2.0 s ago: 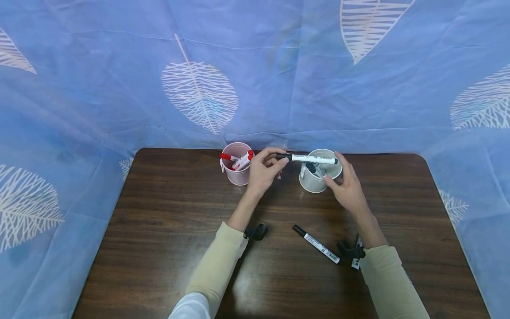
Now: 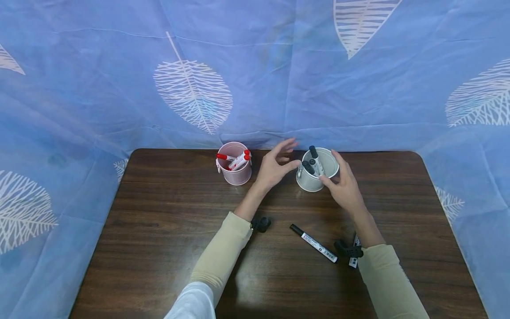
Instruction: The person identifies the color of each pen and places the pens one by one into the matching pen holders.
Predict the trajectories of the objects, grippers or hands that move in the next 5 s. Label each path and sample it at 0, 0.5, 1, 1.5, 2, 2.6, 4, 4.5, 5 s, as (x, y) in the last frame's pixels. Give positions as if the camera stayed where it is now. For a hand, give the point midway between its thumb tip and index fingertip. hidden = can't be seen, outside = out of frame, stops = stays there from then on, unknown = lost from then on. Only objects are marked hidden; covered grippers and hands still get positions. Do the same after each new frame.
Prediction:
black-capped white marker: (355, 247) (355, 247) (355, 247) (355, 247) (355, 247) (355, 247) (355, 247) (349, 234) (353, 223)
left hand: (303, 151) (310, 158) (314, 162) (318, 163) stops
right hand: (332, 163) (336, 164) (342, 169) (344, 181) (351, 187) (358, 199) (367, 223) (363, 208) (364, 196)

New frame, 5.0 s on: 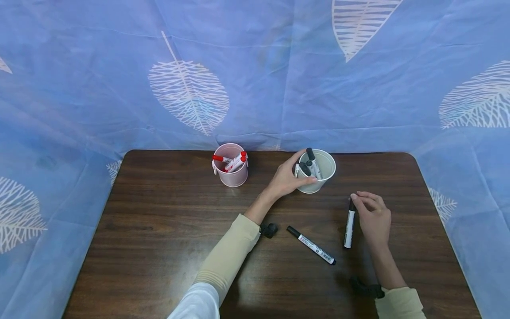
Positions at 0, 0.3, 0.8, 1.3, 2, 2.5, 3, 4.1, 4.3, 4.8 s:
black-capped white marker: (350, 224) (353, 229) (350, 199) (352, 197) (350, 180) (355, 168) (352, 155) (327, 163) (320, 162) (320, 162)
right hand: (360, 197) (353, 199) (362, 185) (362, 186) (371, 165) (381, 152) (375, 137) (343, 146) (345, 143) (344, 150)

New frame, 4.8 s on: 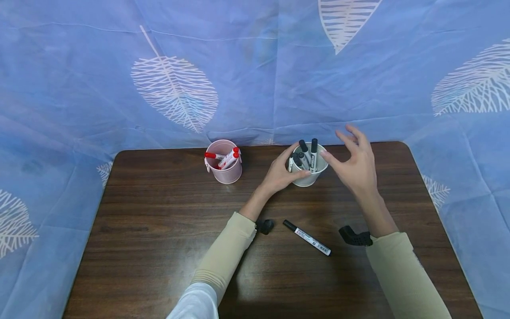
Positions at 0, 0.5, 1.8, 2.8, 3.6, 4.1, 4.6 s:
black-capped white marker: (308, 237) (308, 237) (308, 237) (308, 237) (310, 232) (317, 223) (331, 206)
right hand: (337, 143) (333, 160) (320, 209) (308, 237) (316, 233) (322, 224) (337, 206)

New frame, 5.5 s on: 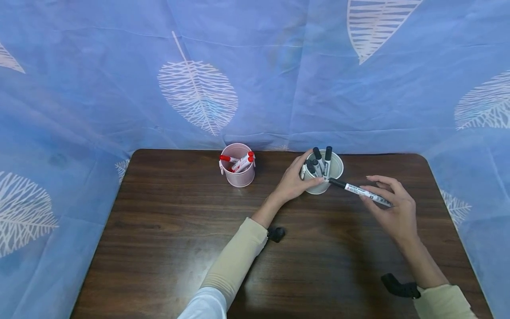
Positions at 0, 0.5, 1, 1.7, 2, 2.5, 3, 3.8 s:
black-capped white marker: (360, 192) (352, 172) (344, 167) (331, 169) stops
left hand: (324, 163) (324, 163) (324, 164) (325, 164) (324, 166) (318, 166) (308, 165) (293, 172)
right hand: (369, 192) (362, 173) (353, 169) (346, 146) (354, 143) (352, 146) (353, 152) (360, 169)

